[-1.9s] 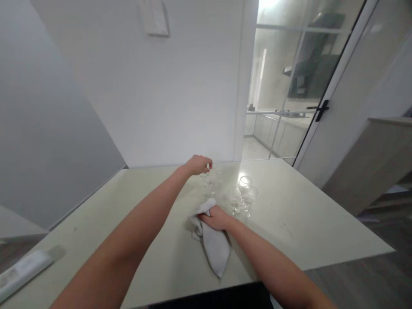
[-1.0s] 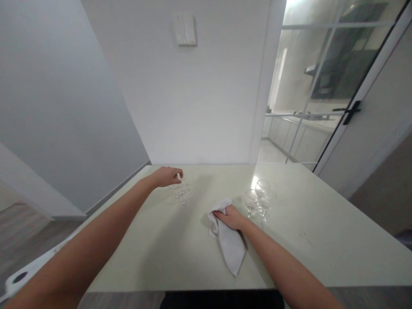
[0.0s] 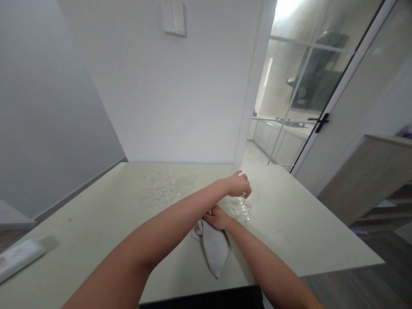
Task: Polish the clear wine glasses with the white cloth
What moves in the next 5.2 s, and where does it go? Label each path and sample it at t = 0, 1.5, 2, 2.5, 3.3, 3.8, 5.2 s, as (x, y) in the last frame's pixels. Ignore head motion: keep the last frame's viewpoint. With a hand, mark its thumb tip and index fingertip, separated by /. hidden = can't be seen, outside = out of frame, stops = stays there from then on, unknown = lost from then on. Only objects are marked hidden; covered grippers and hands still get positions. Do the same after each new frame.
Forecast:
white cloth: (215, 245) (223, 231) stops
clear wine glass: (245, 204) (184, 208) (176, 208) (173, 206) (170, 207) (210, 210) (203, 206)
clear wine glass: (234, 206) (171, 211) (163, 212) stops
left hand: (241, 193)/(244, 198) (172, 199)/(176, 206) (166, 198)/(167, 206) (161, 195)/(164, 205) (168, 192)/(177, 196) (221, 215)/(219, 199) (211, 207)/(206, 196)
right hand: (200, 215)/(202, 217) (216, 205)/(215, 206) (215, 206)/(215, 206) stops

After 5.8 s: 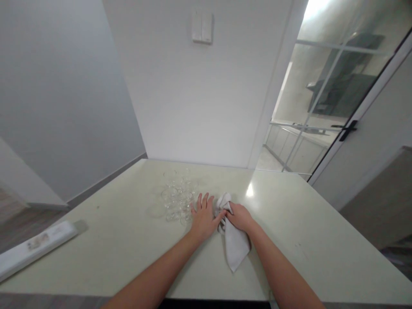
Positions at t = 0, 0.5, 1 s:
left hand: (222, 211)/(214, 198) (219, 205)/(211, 195) (224, 211)/(223, 202)
right hand: (225, 211)/(226, 210) (224, 210)/(225, 210) (231, 197)/(226, 203)

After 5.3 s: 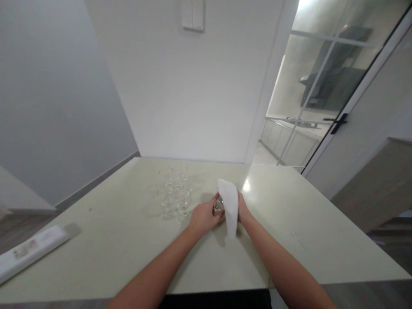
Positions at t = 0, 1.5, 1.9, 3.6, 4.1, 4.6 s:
white cloth: (230, 204) (227, 204) (231, 203) (236, 220) stops
left hand: (222, 212)/(219, 194) (210, 194)/(211, 203) (209, 194)/(211, 201) (209, 197)/(212, 205) (208, 194)/(211, 203) (208, 193)/(211, 202)
right hand: (227, 193)/(225, 192) (228, 203)/(228, 193) (236, 188)/(228, 193) (226, 202)/(229, 207) (226, 209)/(228, 212) (226, 210)/(227, 211)

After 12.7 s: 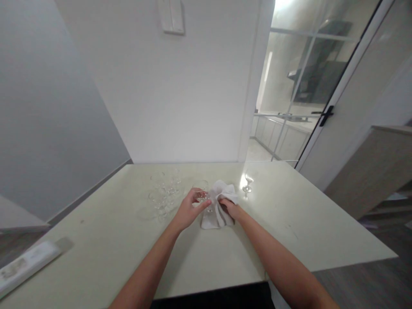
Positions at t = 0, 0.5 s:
clear wine glass: (204, 198) (214, 206)

